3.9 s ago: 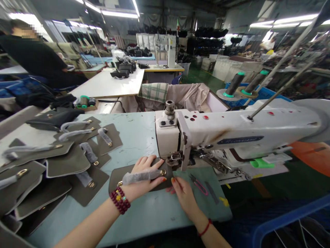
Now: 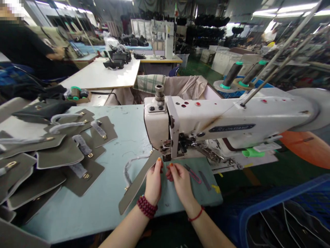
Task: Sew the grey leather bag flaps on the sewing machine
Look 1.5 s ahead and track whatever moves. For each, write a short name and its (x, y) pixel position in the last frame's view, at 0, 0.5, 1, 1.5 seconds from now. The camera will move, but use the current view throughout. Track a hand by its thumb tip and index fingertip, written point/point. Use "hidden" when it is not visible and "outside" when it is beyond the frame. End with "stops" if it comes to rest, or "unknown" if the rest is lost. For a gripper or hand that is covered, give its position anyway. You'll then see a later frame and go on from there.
grey leather bag flap with wrapped handle: (139, 180) (140, 186) (145, 192) (163, 194)
left hand: (161, 162)/(166, 171) (160, 151)/(163, 147) (162, 153)/(166, 150) (162, 153)/(163, 151)
right hand: (171, 165)/(167, 172) (157, 155)/(155, 168) (159, 157)/(159, 168) (163, 159)/(164, 169)

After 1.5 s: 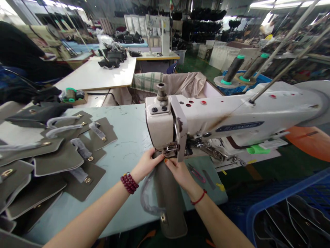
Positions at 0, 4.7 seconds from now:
grey leather bag flap with wrapped handle: (168, 196) (137, 130)
grey leather bag flap with wrapped handle: (58, 159) (126, 188)
right hand: (166, 160)/(167, 170) (158, 191)/(154, 182)

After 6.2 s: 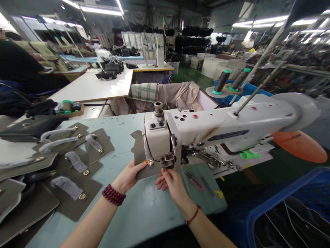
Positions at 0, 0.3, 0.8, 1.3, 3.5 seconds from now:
grey leather bag flap with wrapped handle: (150, 160) (148, 161) (148, 159) (147, 156) (148, 187)
left hand: (149, 162)/(149, 157) (150, 165)/(152, 161) (153, 168)/(153, 170) (152, 165)/(148, 172) (148, 156)/(147, 163)
right hand: (163, 168)/(158, 177) (164, 168)/(159, 177) (162, 167)/(156, 176) (160, 164)/(153, 175) (199, 182)/(194, 181)

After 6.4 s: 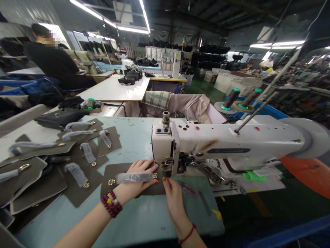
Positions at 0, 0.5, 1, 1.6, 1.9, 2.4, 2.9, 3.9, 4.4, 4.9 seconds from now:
grey leather bag flap with wrapped handle: (133, 180) (134, 178) (136, 176) (135, 176) (134, 176) (133, 172) (137, 172) (139, 177) stops
left hand: (156, 179)/(157, 167) (158, 177)/(157, 168) (158, 175)/(158, 169) (159, 177)/(157, 169) (161, 176)/(156, 169) (160, 170)/(154, 169) unknown
right hand: (165, 177)/(160, 185) (165, 180)/(160, 184) (172, 182)/(163, 189) (165, 181)/(161, 192) (165, 181)/(162, 194) (164, 176)/(162, 190) (163, 171)/(161, 185) (164, 172)/(164, 184) stops

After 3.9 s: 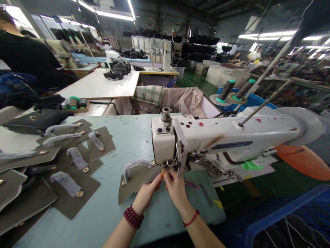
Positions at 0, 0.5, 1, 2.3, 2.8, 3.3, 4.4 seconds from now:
grey leather bag flap with wrapped handle: (139, 179) (139, 180) (139, 179) (134, 191) (137, 183) (142, 202) (165, 214)
right hand: (165, 171)/(166, 183) (166, 173)/(165, 182) (166, 171)/(165, 181) (163, 176)/(158, 176) (156, 169)/(153, 174) (158, 171)/(156, 182) (170, 198)/(167, 207)

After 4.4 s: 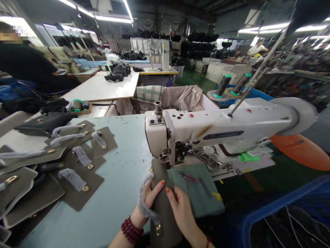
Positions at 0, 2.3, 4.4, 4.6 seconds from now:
grey leather bag flap with wrapped handle: (163, 203) (150, 175) (146, 168) (147, 169)
right hand: (168, 189)/(166, 197) (163, 163)/(161, 174) (158, 164)/(154, 171) (175, 170)/(171, 172)

